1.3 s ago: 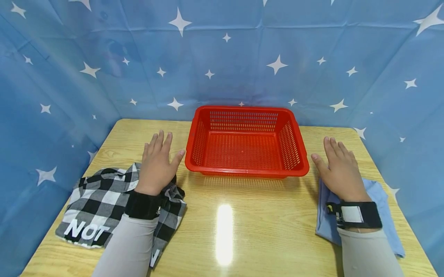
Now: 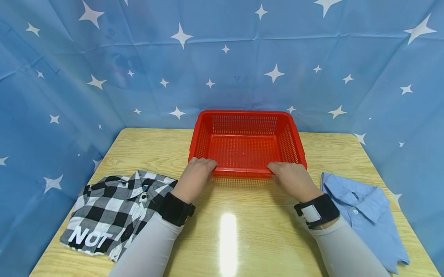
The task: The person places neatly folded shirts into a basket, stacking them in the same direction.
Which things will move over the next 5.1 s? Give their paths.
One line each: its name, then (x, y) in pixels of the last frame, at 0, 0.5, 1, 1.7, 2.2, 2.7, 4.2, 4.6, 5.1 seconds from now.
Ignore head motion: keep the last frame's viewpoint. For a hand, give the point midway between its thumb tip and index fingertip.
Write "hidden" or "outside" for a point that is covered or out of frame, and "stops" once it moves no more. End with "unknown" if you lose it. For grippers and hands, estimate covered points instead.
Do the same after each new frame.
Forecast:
folded light blue shirt: (364, 219) (364, 219) (358, 217) (343, 219) (311, 223) (273, 221) (254, 217) (252, 219) (249, 219)
left hand: (214, 171) (214, 169) (213, 168) (215, 169) (215, 169) (216, 170) (227, 193) (219, 194) (226, 200)
right hand: (270, 176) (290, 162) (342, 200) (324, 211) (293, 221) (258, 218) (282, 194) (276, 204) (263, 209)

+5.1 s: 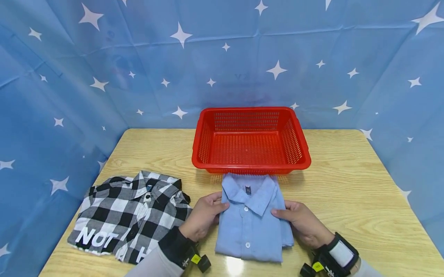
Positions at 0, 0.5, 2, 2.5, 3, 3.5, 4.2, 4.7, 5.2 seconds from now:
folded light blue shirt: (253, 218) (256, 220) (249, 141) (250, 141) (250, 142) stops
folded black and white checked shirt: (132, 218) (132, 218) (132, 218) (132, 218) (132, 218) (132, 218) (132, 218) (145, 222) (178, 224)
left hand: (229, 199) (231, 199) (233, 127) (241, 145) (244, 157) (206, 145) (152, 205) (165, 209) (196, 212)
right hand: (267, 207) (276, 208) (264, 134) (262, 143) (258, 154) (259, 162) (270, 174) stops

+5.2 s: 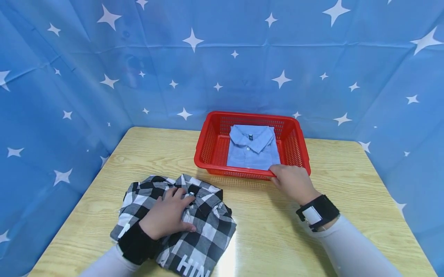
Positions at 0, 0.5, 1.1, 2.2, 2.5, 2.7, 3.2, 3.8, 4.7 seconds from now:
folded black and white checked shirt: (177, 223) (212, 226) (243, 227) (243, 229) (242, 229) (243, 229) (244, 230) (258, 203) (256, 142)
left hand: (196, 212) (229, 216) (257, 216) (193, 192) (197, 200) (201, 201) (204, 206) (207, 173) (214, 119)
right hand: (269, 179) (267, 178) (268, 177) (290, 208) (286, 217) (285, 213) (280, 221) (310, 192) (288, 128)

